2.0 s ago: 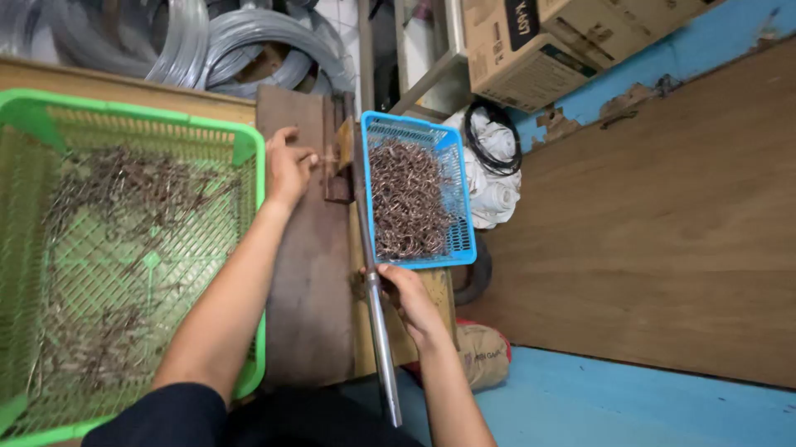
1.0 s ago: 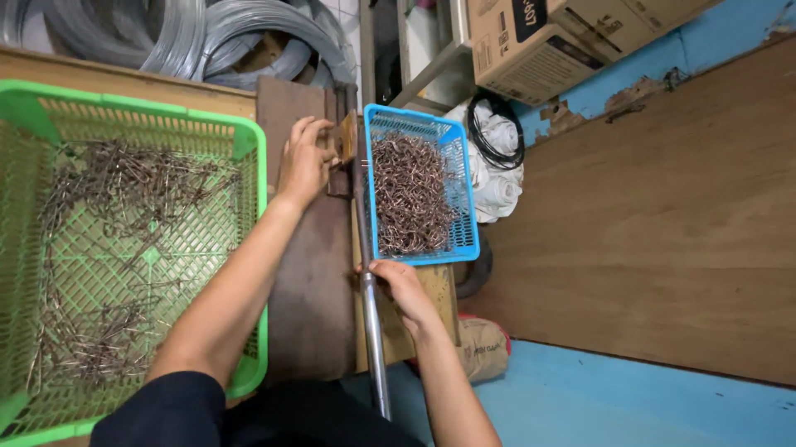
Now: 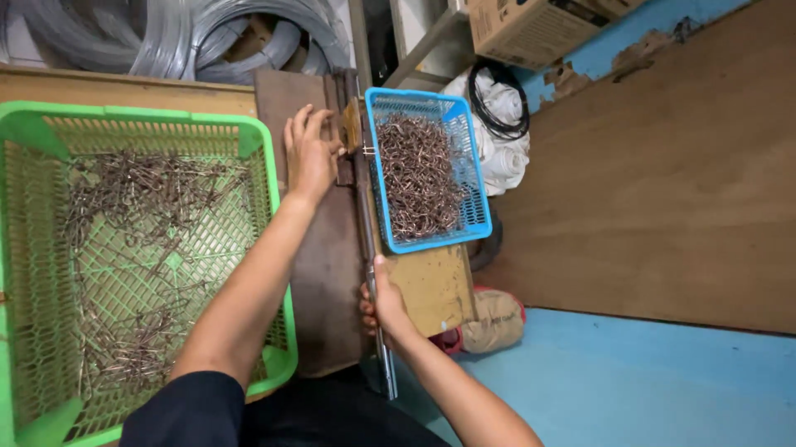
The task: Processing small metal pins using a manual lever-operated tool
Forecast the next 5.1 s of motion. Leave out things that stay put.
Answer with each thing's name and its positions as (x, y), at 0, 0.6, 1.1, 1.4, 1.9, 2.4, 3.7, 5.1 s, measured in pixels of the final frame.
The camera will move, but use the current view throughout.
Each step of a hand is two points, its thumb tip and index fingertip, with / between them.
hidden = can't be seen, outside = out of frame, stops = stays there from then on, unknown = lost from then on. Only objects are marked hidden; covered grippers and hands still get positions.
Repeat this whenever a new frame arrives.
long steel lever handle: (372, 267) (371, 265) (369, 267) (371, 272) (402, 251) (402, 250) (371, 273) (371, 273)
small copper wire pin: (359, 150) (353, 154) (350, 152) (349, 152) (350, 154) (356, 166) (392, 245) hidden
left hand: (345, 154)/(343, 148) (345, 147)/(340, 135) (344, 147)/(340, 139) (344, 154)/(342, 151) (343, 154)/(342, 149) (350, 170)/(349, 167) (381, 251)/(379, 245) (176, 262)/(156, 240)
right hand: (380, 256)/(365, 297) (374, 258)/(362, 298) (369, 254)/(355, 300) (380, 259)/(362, 289) (443, 235)/(390, 271) (441, 231)/(389, 272) (402, 242)/(409, 239) (212, 239)/(199, 199)

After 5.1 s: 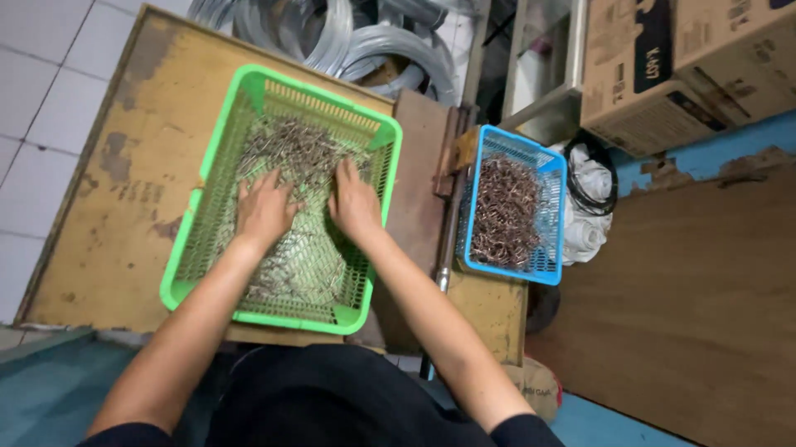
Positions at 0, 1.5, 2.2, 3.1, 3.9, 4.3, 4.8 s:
long steel lever handle: (443, 273) (443, 273) (442, 270) (472, 266) (467, 268) stops
small copper wire pin: hidden (413, 222) (421, 196) (439, 164) (443, 163) (452, 170) (459, 172)
left hand: (301, 206)/(293, 186) (395, 225)/(400, 204) (400, 190)/(402, 187) (426, 158)/(426, 156) (439, 155)/(437, 154) (450, 171)/(449, 168) (449, 172)/(449, 172)
right hand: (334, 197)/(336, 163) (434, 226)/(438, 217) (448, 244)/(454, 248) (497, 245)/(473, 253) (494, 247)/(471, 253) (491, 246)/(467, 254) (483, 244)/(462, 253)

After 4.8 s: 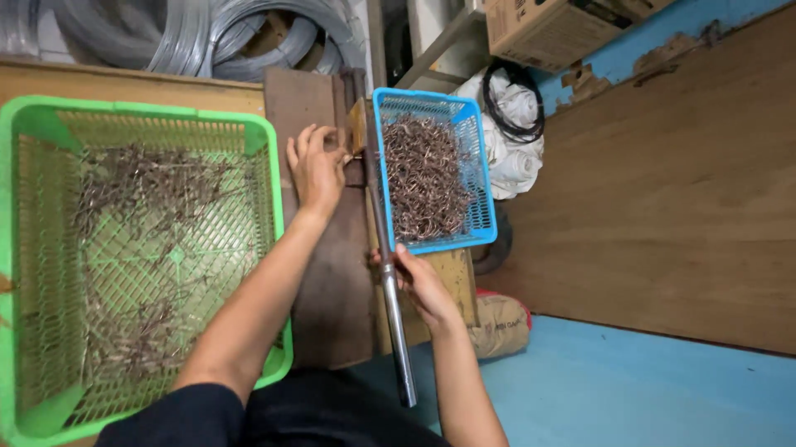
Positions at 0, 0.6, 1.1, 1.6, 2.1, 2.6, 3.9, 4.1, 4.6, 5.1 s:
long steel lever handle: (387, 268) (380, 273) (374, 274) (373, 277) (374, 272) (374, 270) (392, 265) (392, 265) (387, 273) (374, 276)
small copper wire pin: (359, 156) (366, 153) (363, 153) (363, 153) (365, 153) (359, 151) (357, 162) (360, 163) (354, 193) (338, 210)
left hand: (349, 159)/(348, 159) (345, 148)/(341, 127) (346, 149)/(347, 144) (351, 147)/(346, 113) (348, 142)/(347, 140) (348, 149)/(346, 145) (351, 161)/(351, 156) (352, 163)/(354, 156) (343, 198)/(341, 191) (327, 219)/(324, 214)
right hand: (396, 244)/(379, 257) (378, 251)/(367, 258) (384, 259)/(354, 294) (380, 245)/(371, 290) (377, 245)/(367, 288) (370, 245)/(361, 286) (424, 237)/(390, 262) (422, 238)/(378, 256) (416, 249)/(378, 273) (383, 262)/(390, 259)

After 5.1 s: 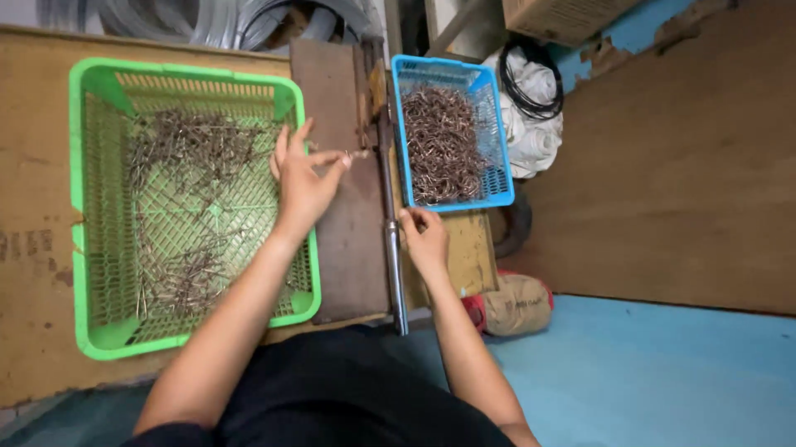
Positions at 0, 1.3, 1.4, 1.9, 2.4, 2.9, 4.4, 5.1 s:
small copper wire pin: hidden hidden hidden hidden hidden hidden (240, 212) (276, 186)
left hand: (348, 163)/(346, 159) (388, 148)/(391, 144) (350, 166)/(355, 159) (203, 237)/(199, 222) (199, 230)/(200, 223) (200, 228)/(204, 223) (221, 225)/(216, 212) (266, 197)/(262, 179)
right hand: (401, 213)/(407, 212) (443, 155)/(445, 155) (411, 159)/(413, 158) (234, 243)/(225, 220) (236, 202)/(222, 184) (235, 211)/(233, 195) (258, 199)/(257, 189) (290, 177)/(290, 166)

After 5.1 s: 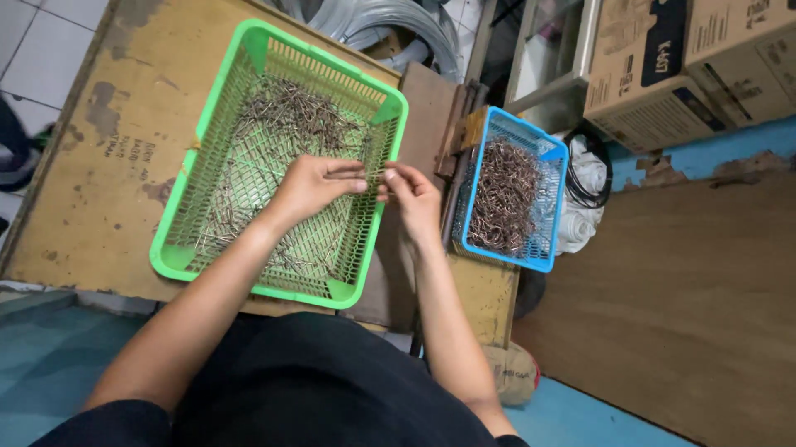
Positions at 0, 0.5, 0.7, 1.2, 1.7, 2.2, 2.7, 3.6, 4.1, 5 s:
long steel lever handle: (448, 217) (448, 217) (448, 217) (444, 250) (464, 249) (482, 245) (480, 245) (487, 241) (473, 245) (455, 250)
small copper wire pin: (374, 178) (401, 173) (406, 177) (432, 147) (455, 128) (446, 134) (444, 138) (449, 148) (465, 147) (474, 147)
left hand: (368, 183)/(368, 167) (383, 174)/(389, 164) (393, 175)/(397, 169) (416, 147)/(418, 142) (441, 127)/(443, 121) (430, 132)/(429, 126) (431, 132)/(427, 132) (439, 137)/(439, 134) (457, 140)/(459, 115) (462, 146)/(461, 143)
right hand: (387, 174)/(388, 165) (417, 172)/(414, 172) (423, 175)/(416, 180) (444, 245)/(440, 244) (474, 240)/(454, 239) (501, 242)/(479, 238) (502, 240)/(477, 235) (518, 238)/(482, 233) (491, 236)/(470, 233) (463, 237)/(429, 251)

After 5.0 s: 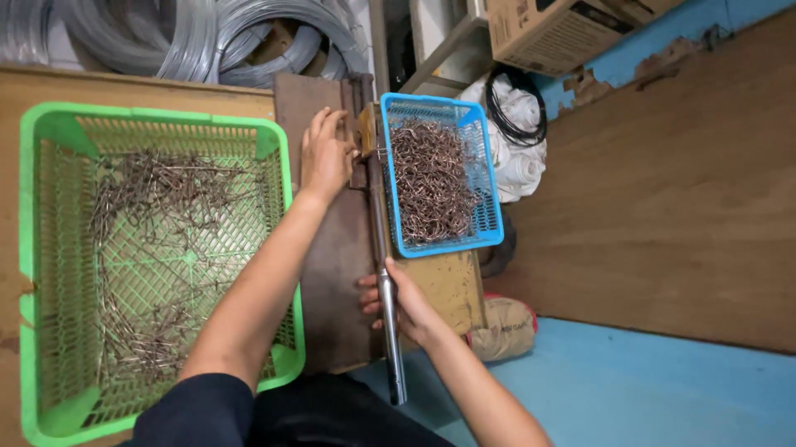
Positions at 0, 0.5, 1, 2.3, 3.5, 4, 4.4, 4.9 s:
long steel lever handle: (384, 276) (382, 274) (379, 273) (378, 268) (409, 263) (388, 279) (376, 277) (382, 284)
small copper wire pin: (372, 153) (371, 153) (367, 156) (364, 156) (361, 165) (350, 183) (330, 181) (410, 176)
left hand: (358, 156)/(355, 153) (356, 156)/(358, 150) (356, 157)/(355, 150) (355, 156)/(354, 154) (355, 167)/(355, 162) (340, 190)/(336, 186) (321, 188)/(319, 183) (402, 175)/(400, 174)
right hand: (388, 259)/(360, 283) (379, 246)/(367, 292) (376, 246)/(359, 294) (378, 254)/(367, 265) (413, 229)/(399, 246) (385, 252)/(378, 266) (373, 268)/(380, 264) (422, 177)/(425, 177)

